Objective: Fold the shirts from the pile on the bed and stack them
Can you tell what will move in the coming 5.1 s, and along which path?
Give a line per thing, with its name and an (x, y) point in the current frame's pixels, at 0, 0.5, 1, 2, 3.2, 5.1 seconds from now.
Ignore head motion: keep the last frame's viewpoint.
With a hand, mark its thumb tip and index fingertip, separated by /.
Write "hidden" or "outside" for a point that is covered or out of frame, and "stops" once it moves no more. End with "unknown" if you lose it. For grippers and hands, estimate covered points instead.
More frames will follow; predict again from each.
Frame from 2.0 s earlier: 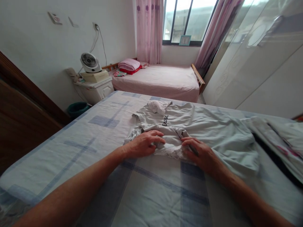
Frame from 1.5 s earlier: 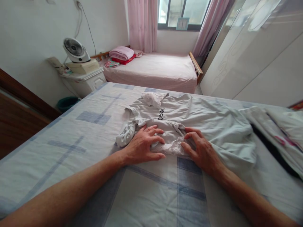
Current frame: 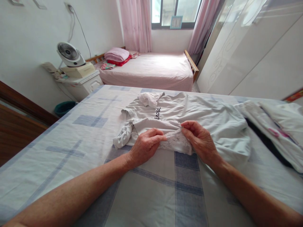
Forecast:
pale green T-shirt with black lettering and lace sleeves: (187, 117) (186, 120) (190, 118) (192, 127) (185, 132) (174, 140)
left hand: (161, 139)/(169, 140) (156, 132)/(165, 130) (160, 141)/(171, 131) (162, 138)/(160, 147) (128, 131)/(127, 132) (139, 98)/(139, 99)
right hand: (182, 129)/(181, 126) (184, 133)/(181, 113) (193, 126)/(189, 116) (197, 143)/(192, 133) (235, 177)/(227, 159) (215, 107)/(213, 106)

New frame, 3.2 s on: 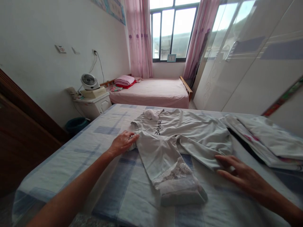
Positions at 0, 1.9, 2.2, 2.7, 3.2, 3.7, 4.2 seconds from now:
pale green T-shirt with black lettering and lace sleeves: (180, 136) (173, 147) (174, 142) (176, 145) (180, 155) (179, 152) (174, 160)
left hand: (138, 135)/(136, 137) (145, 113)/(144, 114) (139, 100)/(137, 100) (126, 127)/(122, 131) (131, 147)/(127, 149) (119, 131)/(119, 125) unknown
right hand: (219, 169)/(214, 158) (204, 120)/(203, 119) (210, 108)/(211, 106) (233, 144)/(232, 142) (243, 188)/(251, 199) (274, 176)/(278, 177) (287, 209)/(275, 201)

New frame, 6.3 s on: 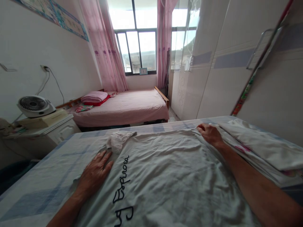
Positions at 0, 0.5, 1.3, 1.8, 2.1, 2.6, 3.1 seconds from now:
pale green T-shirt with black lettering and lace sleeves: (163, 177) (161, 180) (163, 183) stops
right hand: (199, 129)/(198, 130) (191, 137)/(194, 139) (192, 137)/(195, 139) (192, 135)/(195, 137) (193, 136)/(192, 135) (192, 137)/(194, 139) (194, 132)/(196, 135)

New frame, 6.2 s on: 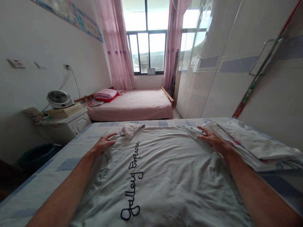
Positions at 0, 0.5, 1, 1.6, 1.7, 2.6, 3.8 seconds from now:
pale green T-shirt with black lettering and lace sleeves: (163, 170) (168, 165) (161, 111) (159, 153) (159, 154) (164, 164) (162, 164)
left hand: (119, 142)/(118, 134) (96, 116)/(96, 111) (91, 78)/(91, 70) (91, 165)/(96, 157) (88, 165)/(93, 157) unknown
right hand: (198, 136)/(196, 129) (215, 112)/(212, 105) (217, 79)/(220, 70) (219, 148)/(214, 139) (223, 147)/(218, 138) (239, 171)/(231, 164) (208, 164)/(202, 155)

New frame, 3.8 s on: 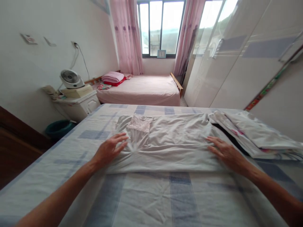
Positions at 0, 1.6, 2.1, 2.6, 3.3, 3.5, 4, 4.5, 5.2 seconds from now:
pale green T-shirt with black lettering and lace sleeves: (166, 142) (164, 144) (169, 141) (173, 149) (167, 150) (167, 149) (164, 149) (162, 148) (162, 145)
left hand: (127, 143)/(130, 139) (127, 119)/(130, 115) (121, 128)/(125, 124) (132, 125)/(129, 129) (134, 129)/(129, 133) (137, 127)/(132, 128) (131, 132)/(137, 127) (129, 117)/(128, 110) (134, 118)/(138, 110)
right hand: (207, 146)/(203, 139) (199, 117)/(193, 113) unknown

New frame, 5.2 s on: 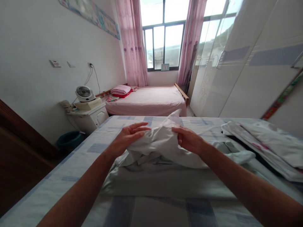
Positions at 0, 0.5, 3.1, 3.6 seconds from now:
pale green T-shirt with black lettering and lace sleeves: (175, 164) hidden (181, 159) (177, 159)
left hand: (144, 133)/(147, 124) (137, 117)/(136, 112) (112, 179)/(115, 163) (113, 174)/(118, 168)

